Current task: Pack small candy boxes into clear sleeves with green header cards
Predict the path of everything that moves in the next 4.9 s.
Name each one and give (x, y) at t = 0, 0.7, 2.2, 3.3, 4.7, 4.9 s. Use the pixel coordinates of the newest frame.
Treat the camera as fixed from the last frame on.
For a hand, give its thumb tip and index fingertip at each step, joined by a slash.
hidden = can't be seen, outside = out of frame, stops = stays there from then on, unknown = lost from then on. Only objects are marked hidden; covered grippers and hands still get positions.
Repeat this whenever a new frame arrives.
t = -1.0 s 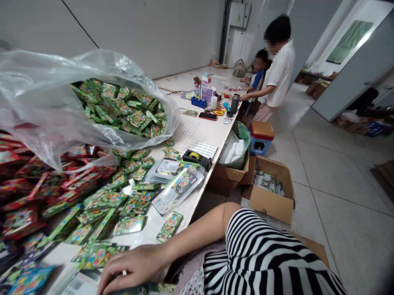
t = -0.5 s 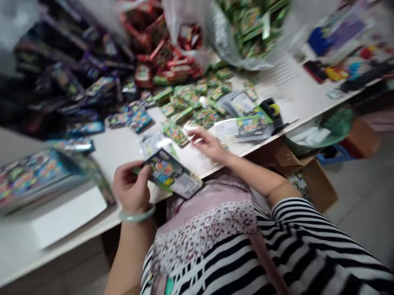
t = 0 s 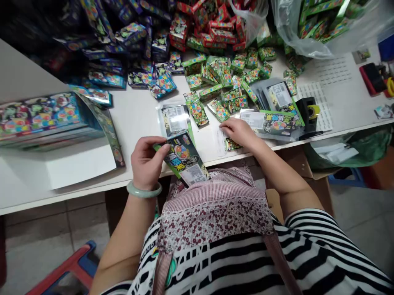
clear sleeve with green and black header card: (186, 161) (175, 150) (176, 141) stops
spare clear sleeve with green header card: (271, 124) (268, 122) (291, 105) stops
white sticker sheet: (215, 142) (215, 142) (231, 136) (232, 128) (235, 129) (235, 129)
left hand: (169, 145)/(164, 141) (165, 127)/(164, 124) (218, 139)/(216, 132) (218, 126)/(219, 117) (225, 120)/(220, 121) (225, 122)/(220, 121)
right hand: (224, 127)/(219, 127) (251, 138)/(247, 118) (245, 129)/(246, 114) (244, 123)/(244, 116) (244, 115)/(246, 119) (244, 115)/(245, 117)

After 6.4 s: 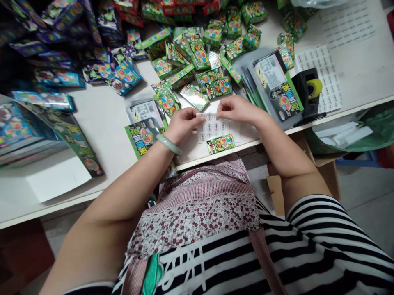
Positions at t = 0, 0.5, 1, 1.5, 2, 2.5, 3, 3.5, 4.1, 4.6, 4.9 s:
white sticker sheet: (214, 128) (213, 130) (211, 130) (211, 132) (213, 127) (214, 127) (216, 128) (216, 128) (214, 129) (220, 130) (223, 132)
small green candy box: (220, 144) (220, 144) (220, 144) (220, 144) (220, 144) (220, 144) (220, 144) (221, 144) (221, 135) (225, 137) (225, 137)
left hand: (207, 119)/(201, 118) (206, 122)/(199, 119) (205, 120)/(200, 124) (206, 120)/(200, 124) (203, 120)/(198, 128) (204, 123)/(198, 122) (202, 124)/(197, 122) (202, 124)/(198, 123) (201, 125)/(200, 123) (201, 125)/(201, 124) (191, 128)/(185, 113)
right hand: (213, 118)/(218, 116) (212, 119)/(215, 115) (204, 119)/(207, 119) (204, 118)/(203, 117) (214, 118)/(209, 104) (229, 119)/(226, 111) (232, 116)/(228, 108) (226, 147)/(221, 142) (228, 126)/(223, 124) (238, 116)/(237, 117) (239, 110)/(240, 109)

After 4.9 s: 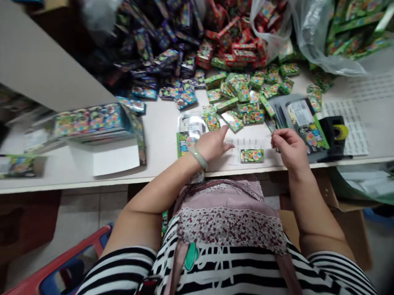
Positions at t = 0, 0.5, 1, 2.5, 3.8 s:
clear sleeve with green and black header card: (188, 152) (189, 167) (177, 177) (183, 175) (193, 149)
left hand: (224, 142)/(222, 130) (182, 146)/(179, 141) (173, 159)/(170, 152) (180, 168)/(178, 153) (198, 161)/(187, 139)
right hand: (271, 135)/(271, 135) (195, 162)/(186, 144) (173, 146)/(179, 146) (183, 152)/(183, 151) (189, 137)/(186, 118)

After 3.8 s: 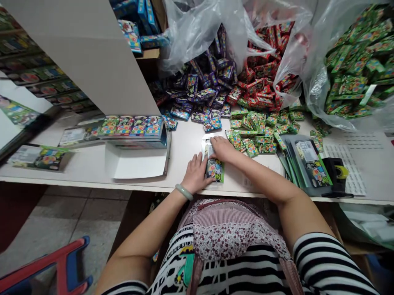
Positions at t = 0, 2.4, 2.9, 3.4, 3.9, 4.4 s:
clear sleeve with green and black header card: (213, 166) (232, 165) (234, 174) (229, 176) (227, 191) (225, 193)
right hand: (211, 155)/(212, 139) (229, 190)/(233, 179) (234, 180)/(237, 146) (238, 168)/(235, 147) (238, 166)/(238, 166) (231, 171)/(235, 168)

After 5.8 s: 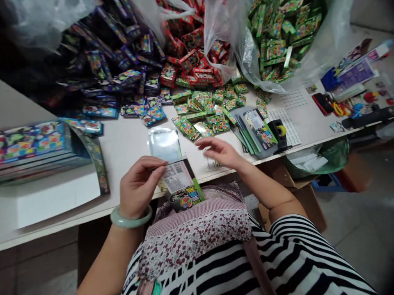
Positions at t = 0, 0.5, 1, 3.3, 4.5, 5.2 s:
clear sleeve with green and black header card: (182, 185) (182, 182) (181, 185) (151, 155) (149, 158) (153, 156)
small green candy box: (229, 116) (229, 116) (229, 116) (233, 113) (176, 153) (188, 133)
left hand: (165, 168)/(164, 166) (166, 164)/(163, 161) (171, 163)/(169, 165) (136, 170)/(125, 159) (177, 155)/(176, 154) (166, 169)/(154, 139)
right hand: (203, 151)/(198, 147) (229, 147)/(228, 148) (177, 157)/(181, 158) (235, 114)/(233, 112) (182, 166)/(172, 141) (191, 149)/(187, 119)

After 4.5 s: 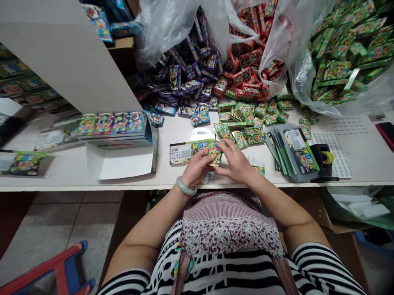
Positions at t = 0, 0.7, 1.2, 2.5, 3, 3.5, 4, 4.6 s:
clear sleeve with green and black header card: (193, 152) (194, 151) (192, 152) (194, 159) (195, 158) (184, 155) (190, 154) (197, 154)
small green candy box: (215, 153) (230, 138) (227, 146) (222, 157) hidden hidden hidden hidden
small red candy box: hidden hidden hidden hidden hidden (249, 88) (253, 129) (242, 139)
left hand: (216, 156)/(213, 154) (201, 165)/(199, 137) (201, 166)/(196, 137) (201, 171)/(199, 144) (204, 168)/(198, 143) (195, 164)/(185, 139) (200, 166)/(191, 140) (207, 167)/(200, 139)
right hand: (216, 166)/(214, 142) (228, 153)/(232, 125) (227, 163)/(224, 137) (225, 170)/(216, 146) (222, 150)/(218, 137) (251, 92)/(249, 89) (259, 133)/(252, 130) (238, 154)/(242, 128)

